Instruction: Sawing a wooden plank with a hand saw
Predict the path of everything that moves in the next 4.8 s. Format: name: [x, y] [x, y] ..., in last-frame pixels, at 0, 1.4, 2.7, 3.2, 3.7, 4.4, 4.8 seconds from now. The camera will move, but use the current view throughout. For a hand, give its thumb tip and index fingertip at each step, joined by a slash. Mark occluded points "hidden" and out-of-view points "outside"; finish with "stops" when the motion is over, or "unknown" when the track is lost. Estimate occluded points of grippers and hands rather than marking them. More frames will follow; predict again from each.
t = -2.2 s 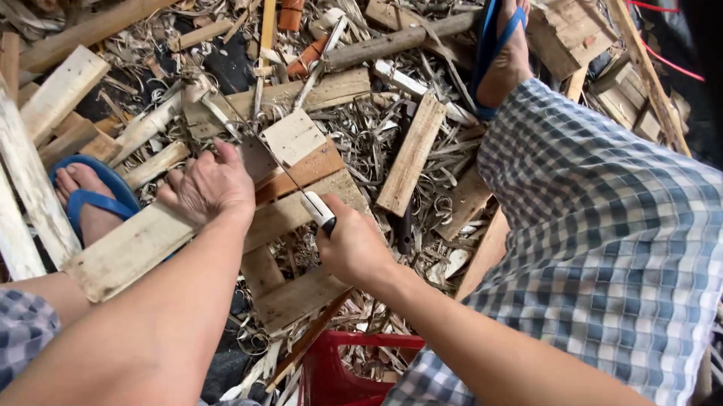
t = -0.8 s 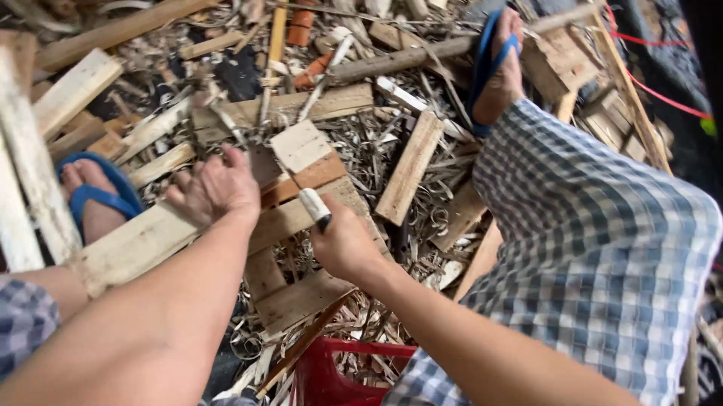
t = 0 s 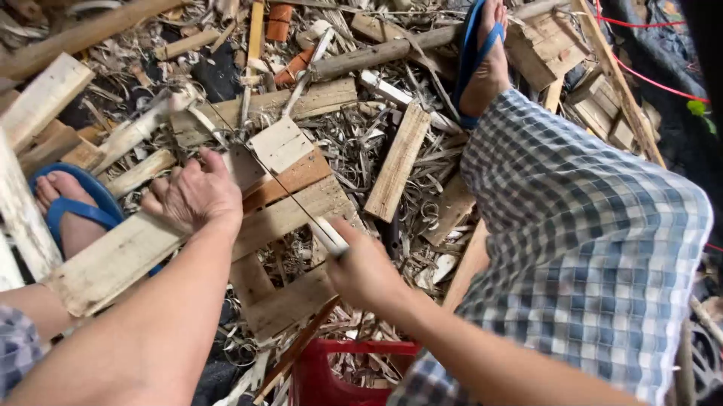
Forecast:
hand saw with white and black handle: [308, 215] [296, 212] [323, 264] [322, 252] [314, 249] [330, 258] [342, 240]
pair of stacked pale wooden planks: [179, 218] [162, 213] [149, 222] [157, 218] [148, 208] [159, 219] [162, 215]
left hand: [207, 148]/[208, 172] [190, 140]/[195, 180] [181, 146]/[192, 186] [187, 143]/[196, 185] [172, 140]/[188, 184] [184, 143]/[193, 188] [184, 135]/[196, 179]
right hand: [330, 264]/[319, 235] [315, 260]/[304, 234] [342, 300]/[326, 266] [338, 283]/[323, 252] [341, 301]/[321, 262] [355, 310]/[340, 278] [363, 298]/[352, 281]

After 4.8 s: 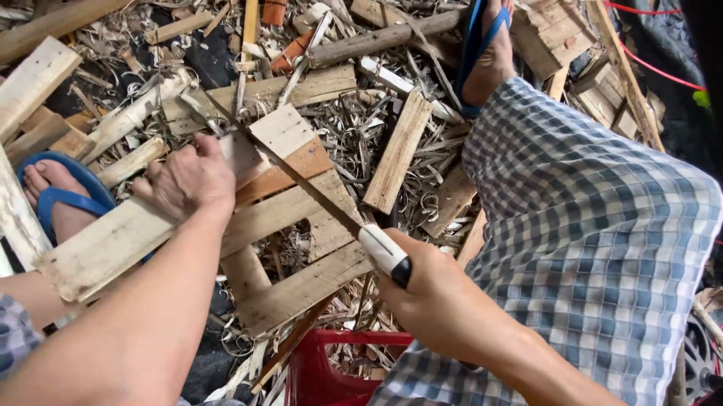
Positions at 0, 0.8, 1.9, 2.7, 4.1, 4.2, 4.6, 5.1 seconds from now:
hand saw with white and black handle: [351, 226] [330, 230] [278, 158] [431, 99] [375, 179] [380, 177] [381, 183] [365, 189]
pair of stacked pale wooden planks: [174, 204] [165, 193] [172, 151] [147, 191] [211, 149] [222, 140] [148, 124] [184, 193]
left hand: [195, 125]/[207, 168] [180, 128]/[195, 170] [171, 79]/[186, 110] [159, 90]/[186, 139] outside/[266, 23] outside/[284, 8] [174, 91]/[179, 58] [206, 166]/[211, 141]
right hand: [373, 283]/[362, 267] [358, 283]/[337, 248] [293, 220]/[293, 172] [396, 176]/[399, 152] [366, 239]/[376, 203] [369, 238]/[380, 201] [368, 237]/[378, 206] [360, 244]/[372, 205]

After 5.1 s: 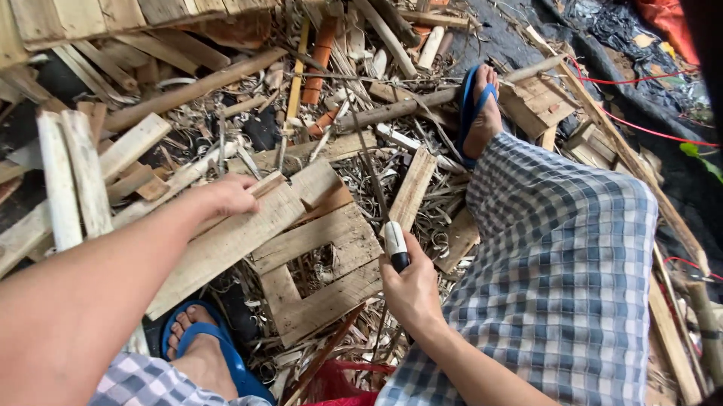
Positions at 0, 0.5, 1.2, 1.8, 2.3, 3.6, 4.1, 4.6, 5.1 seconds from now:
hand saw with white and black handle: [385, 217] [359, 231] [358, 235] [353, 231] [347, 249] [330, 229] [330, 202] [335, 251] [338, 253]
pair of stacked pale wooden planks: [239, 235] [224, 226] [233, 228] [232, 221] [235, 220] [239, 222] [246, 224] [229, 226] [228, 227]
left hand: [257, 212]/[262, 192] [298, 215]/[264, 191] [300, 219]/[266, 193] [282, 226]/[265, 206] [262, 218]/[263, 216] [278, 221]/[274, 214] [284, 229]/[276, 216] [259, 227]/[256, 225] [276, 233]/[254, 230]
right hand: [383, 263]/[393, 232] [370, 280]/[375, 238] [364, 284]/[373, 242] [366, 277]/[363, 244] [368, 304]/[360, 270] [340, 271]/[337, 237] [332, 245]/[333, 224] [353, 301]/[346, 267] [358, 301]/[348, 272]

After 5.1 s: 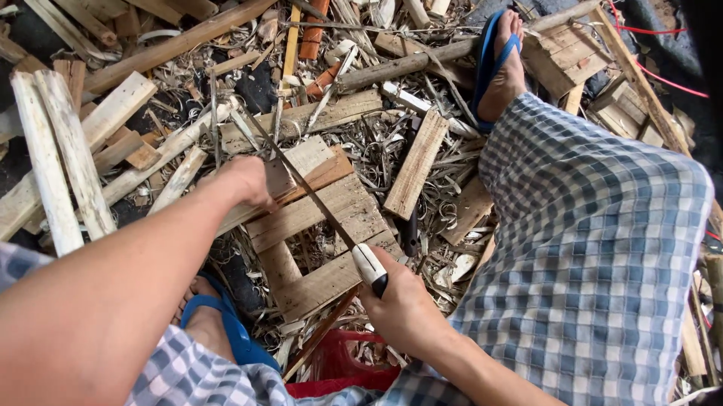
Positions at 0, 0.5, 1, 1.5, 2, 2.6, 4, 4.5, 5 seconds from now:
hand saw with white and black handle: [346, 237] [346, 236] [350, 236] [353, 242] [348, 234] [323, 212] [316, 206] [323, 186] [356, 259]
pair of stacked pale wooden planks: [221, 200] [219, 200] [215, 203] [217, 216] [216, 213] [217, 220] [218, 218] [222, 211] [213, 212]
left hand: [275, 207]/[250, 204] [273, 202]/[248, 200] [258, 150]/[254, 187] [249, 160]/[259, 192] [252, 161]/[261, 196] [255, 163]/[262, 193] [251, 165]/[262, 198] [248, 165]/[258, 185] [249, 159]/[252, 190]
right hand: [367, 290]/[356, 258] [370, 291]/[361, 255] [371, 288]/[359, 259] [375, 295]/[363, 254] [362, 275]/[354, 244] [338, 249]/[332, 217] [342, 255]/[329, 227] [325, 236]/[324, 206] [374, 309]/[363, 269]

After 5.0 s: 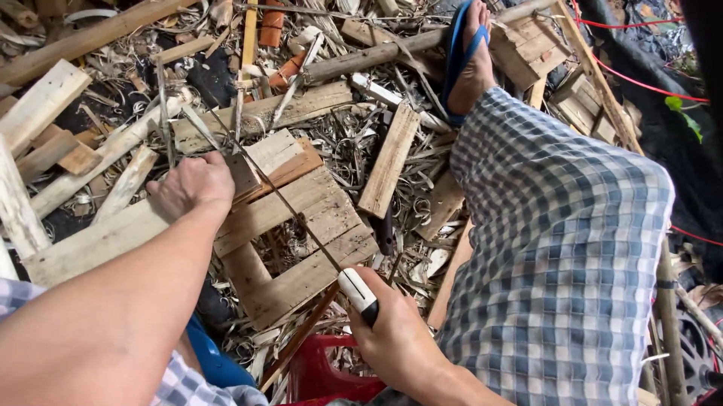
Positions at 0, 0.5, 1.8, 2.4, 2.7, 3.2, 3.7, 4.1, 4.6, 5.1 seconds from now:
hand saw with white and black handle: [333, 263] [315, 243] [294, 219] [331, 268] [279, 199] [293, 213] [301, 231] [282, 205] [291, 213] [295, 219]
left hand: [207, 151]/[212, 186] [206, 148]/[211, 183] [203, 154]/[214, 186] [188, 150]/[195, 178] [191, 148]/[199, 174] [194, 147]/[204, 173] [195, 148]/[207, 182] [197, 153]/[207, 190] [198, 153]/[203, 179] [204, 157]/[209, 184]
right hand: [354, 316]/[341, 273] [335, 290]/[325, 258] [324, 280]/[312, 247] [339, 310]/[325, 263] [304, 257]/[294, 219] [321, 270]/[309, 232] [331, 283]/[316, 244] [314, 259]/[301, 227] [320, 267]/[309, 235] [318, 264]/[306, 230]

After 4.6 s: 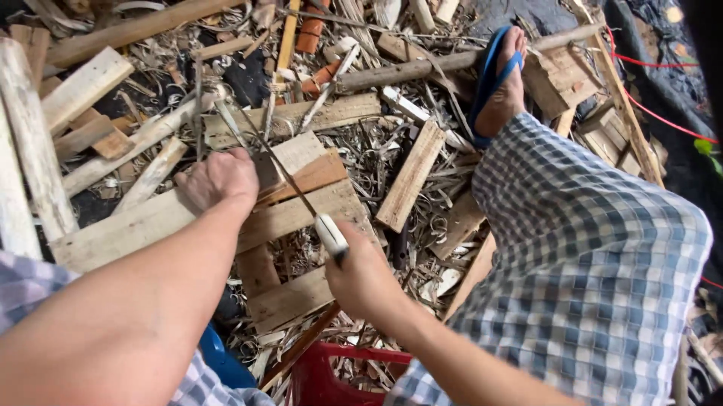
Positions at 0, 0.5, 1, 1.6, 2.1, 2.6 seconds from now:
hand saw with white and black handle: [312, 212] [316, 218] [324, 247] [325, 252] [322, 236] [306, 209]
pair of stacked pale wooden planks: [190, 205] [184, 203] [177, 209] [174, 212] [185, 210] [183, 203]
right hand: [336, 267]/[327, 234] [335, 264]/[325, 230] [344, 295]/[335, 261] [347, 298]/[333, 256] [340, 289]/[329, 247] [322, 262]/[314, 226]

